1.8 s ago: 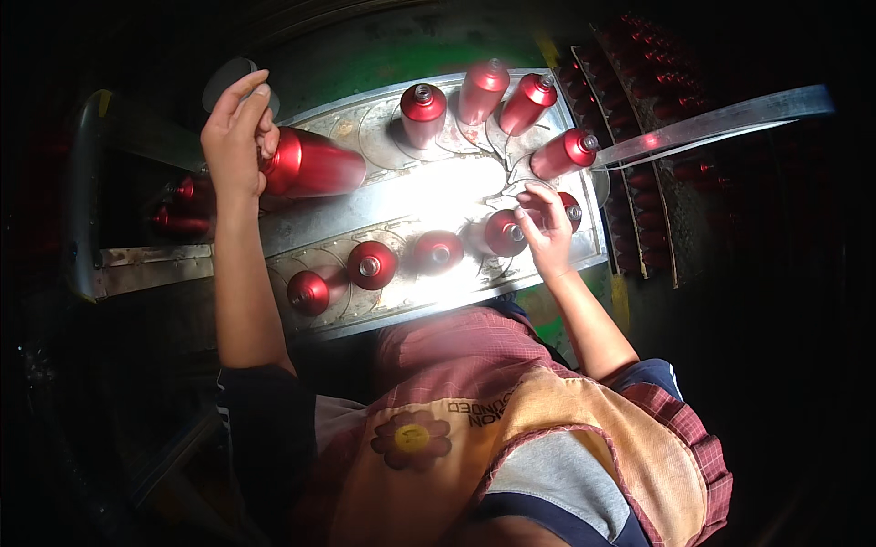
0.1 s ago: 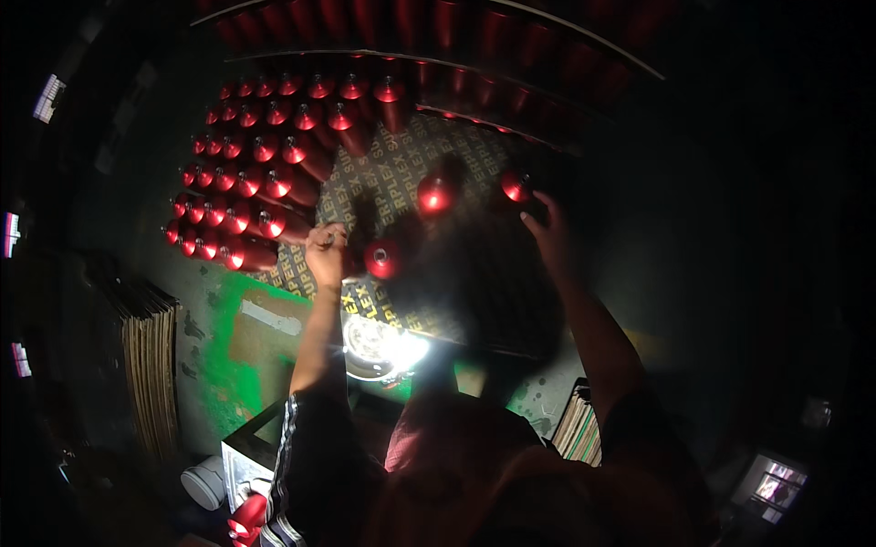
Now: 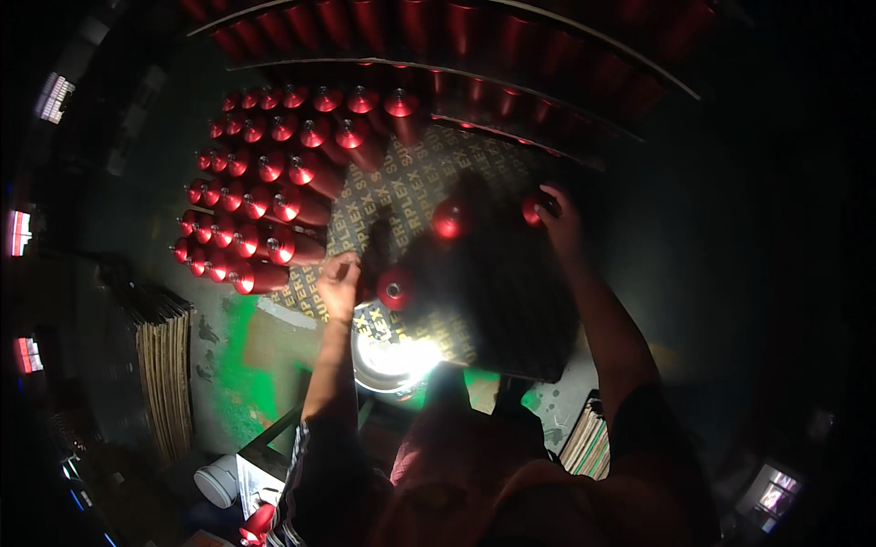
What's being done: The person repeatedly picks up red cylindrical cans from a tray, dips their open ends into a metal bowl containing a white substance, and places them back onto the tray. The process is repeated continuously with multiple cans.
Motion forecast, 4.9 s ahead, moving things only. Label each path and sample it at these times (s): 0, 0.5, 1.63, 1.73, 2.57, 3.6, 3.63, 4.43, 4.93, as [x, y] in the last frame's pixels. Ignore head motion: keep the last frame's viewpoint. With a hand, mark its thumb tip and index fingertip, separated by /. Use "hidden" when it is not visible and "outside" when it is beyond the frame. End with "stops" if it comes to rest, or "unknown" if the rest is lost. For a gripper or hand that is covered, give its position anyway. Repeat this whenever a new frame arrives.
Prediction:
red metal can: [348, 268] hidden hidden outside outside outside outside hidden hidden
red metal can: [394, 289] [397, 296] outside outside outside outside outside hidden hidden
red metal can: [449, 217] [451, 220] outside outside outside outside outside hidden hidden
red metal can: [538, 209] [491, 246] outside outside outside outside outside hidden hidden
left hand: [354, 262]/[353, 257] [410, 306]/[401, 281] outside outside outside outside outside [289, 241]/[285, 235] [296, 217]/[282, 209]
right hand: [537, 209]/[542, 188] [456, 227]/[453, 203] outside/[464, 546] outside outside [441, 528]/[431, 523] [445, 519]/[436, 514] [434, 236]/[433, 217] [341, 137]/[338, 125]

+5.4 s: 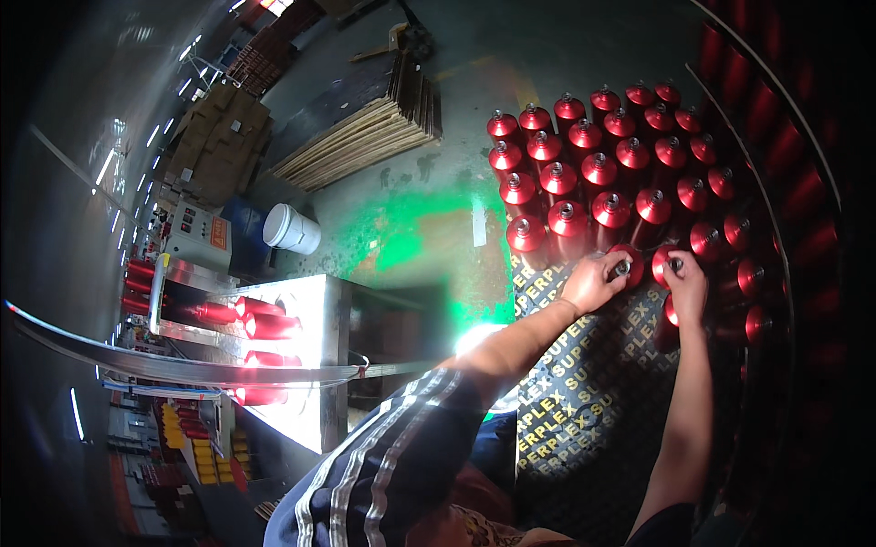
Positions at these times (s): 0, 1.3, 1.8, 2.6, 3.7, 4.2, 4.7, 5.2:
red metal can: hidden [545, 368] [548, 341] [418, 385] [434, 359] [541, 323] [547, 333] [547, 333]
red metal can: [624, 267] [568, 409] [568, 409] [568, 409] [568, 409] [568, 409] [582, 400] [411, 388]
red metal can: [669, 265] [592, 460] [592, 460] [592, 460] [592, 460] [592, 460] [601, 451] [483, 470]
red metal can: [672, 312] [603, 491] [602, 496] [513, 497] [480, 458] [589, 511] stops
left hand: [623, 279]/[627, 256] [560, 361]/[575, 351] [548, 369]/[566, 356] [445, 382]/[459, 370] [430, 321]/[447, 324] [545, 349]/[559, 335] [563, 420]/[583, 422] [437, 351]/[458, 361]
right hand: [667, 268]/[672, 258] [610, 478]/[628, 476] [587, 492]/[607, 486] [547, 508]/[561, 492] [504, 469]/[521, 451] [571, 500]/[591, 498] [573, 445]/[590, 433] [518, 463]/[515, 444]

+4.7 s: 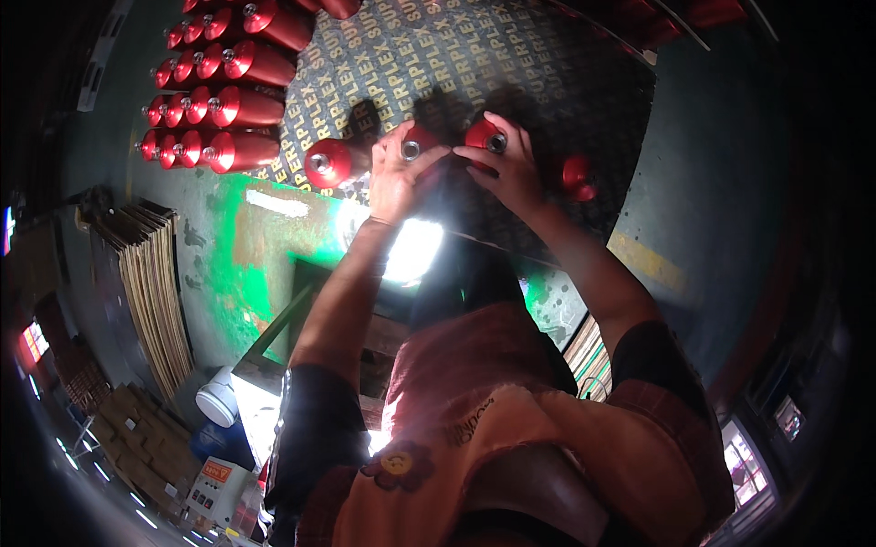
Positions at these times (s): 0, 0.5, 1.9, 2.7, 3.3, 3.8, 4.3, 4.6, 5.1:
red metal can: [331, 163] [331, 163] [331, 163] [384, 223] [443, 508] outside [296, 523] [281, 535] [281, 535]
red metal can: [418, 145] [351, 329] [423, 171] [428, 175] [417, 497] [370, 544] [271, 504] [274, 512] [274, 512]
red metal can: [489, 139] [457, 280] [516, 186] [506, 184] [511, 416] [415, 520] [270, 504] stops
red metal can: [579, 176] [579, 176] [579, 176] [537, 223] [550, 405] [450, 504] [296, 499] [271, 501] [271, 501]
left hand: [435, 173]/[443, 150] [319, 288]/[340, 268] [431, 193]/[438, 173] [427, 188]/[429, 164] [388, 488]/[383, 478] [371, 540]/[364, 537] [265, 495]/[261, 490] [258, 495]/[252, 490] [288, 523]/[282, 517]
right hand: [473, 172]/[459, 146] [466, 238]/[442, 235] [511, 208]/[509, 188] [504, 194]/[504, 175] [534, 388]/[531, 383] [429, 493]/[418, 492] [268, 487]/[260, 481] [252, 483]/[243, 476] [299, 511]/[290, 515]

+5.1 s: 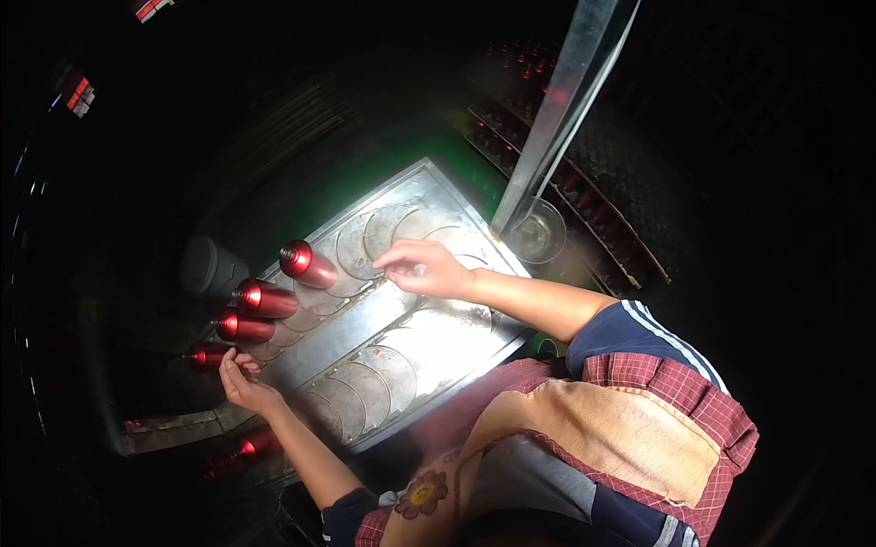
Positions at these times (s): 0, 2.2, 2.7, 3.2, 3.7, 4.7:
red metal can: hidden hidden [501, 70] [501, 70] [501, 70] [548, 104]
red metal can: hidden hidden [517, 80] [517, 80] [517, 80] [565, 160]
left hand: [226, 362]/[229, 348] [397, 112]/[404, 117] [358, 65]/[363, 68] [388, 40]/[390, 50] [487, 81]/[501, 77] [555, 111]/[557, 123]
right hand: [392, 274]/[376, 264] [537, 77]/[533, 73] [463, 29]/[461, 25] [444, 16]/[444, 11] [498, 88]/[512, 79] [551, 174]/[554, 175]

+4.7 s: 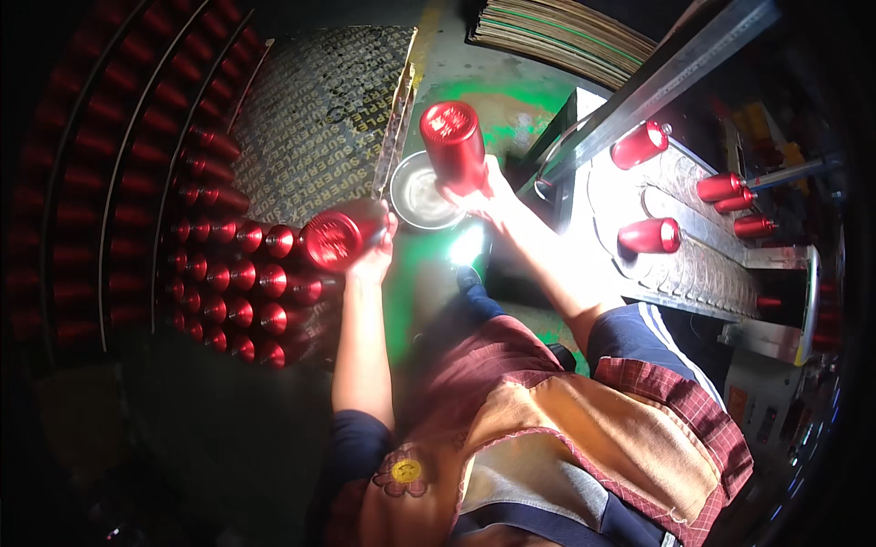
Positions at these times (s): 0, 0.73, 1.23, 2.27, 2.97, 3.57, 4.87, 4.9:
red metal can: [344, 235] [368, 193] [664, 313] [716, 296] hidden hidden hidden hidden
red metal can: [454, 145] [538, 159] [728, 334] [761, 321] hidden hidden hidden hidden
red metal can: hidden hidden hidden hidden [361, 281] [394, 290] [470, 303] [485, 308]
red metal can: hidden hidden hidden hidden [361, 238] [437, 199] [632, 314] [639, 318]
left hand: [341, 223]/[366, 204] [375, 177]/[409, 163] [667, 288]/[670, 275] [593, 332]/[594, 327] [385, 293]/[373, 274] [364, 289]/[354, 270] [452, 263]/[464, 259] [469, 268]/[478, 263]
right hand: [477, 156]/[460, 158] [556, 163]/[515, 157] [725, 333]/[731, 327] [622, 331]/[622, 318] [375, 262]/[351, 250] [469, 182]/[467, 168] [661, 309]/[646, 299] [671, 321]/[660, 311]

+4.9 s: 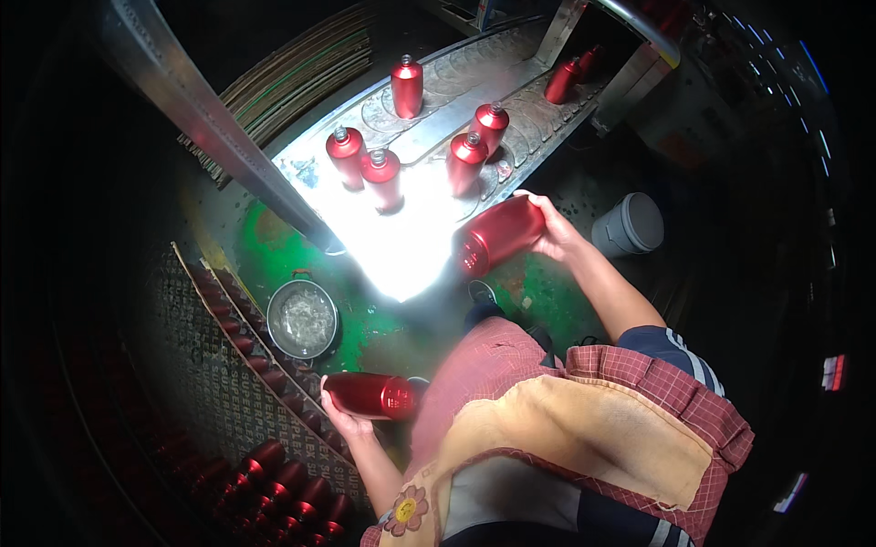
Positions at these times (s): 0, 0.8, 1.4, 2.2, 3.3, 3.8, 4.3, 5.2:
red metal can: [371, 395] [555, 80] hidden hidden hidden hidden hidden hidden
red metal can: [498, 234] [566, 71] hidden hidden hidden hidden hidden hidden
red metal can: hidden hidden hidden [342, 518] [251, 365] [322, 391] [465, 152] hidden
red metal can: hidden hidden hidden [261, 449] [242, 268] [373, 290] [550, 112] hidden
left hand: [321, 392]/[328, 374] [559, 99]/[564, 83] [538, 361]/[538, 349] [347, 499]/[337, 508] [247, 363]/[247, 340] [283, 394]/[289, 381] [471, 167]/[466, 147] [370, 409]/[359, 402]
right hand: [531, 195]/[512, 197] [560, 73]/[561, 56] [437, 428]/[433, 427] [280, 454]/[268, 464] [240, 273]/[227, 300] [389, 243]/[365, 254] [545, 109]/[548, 90] [425, 342]/[409, 340]

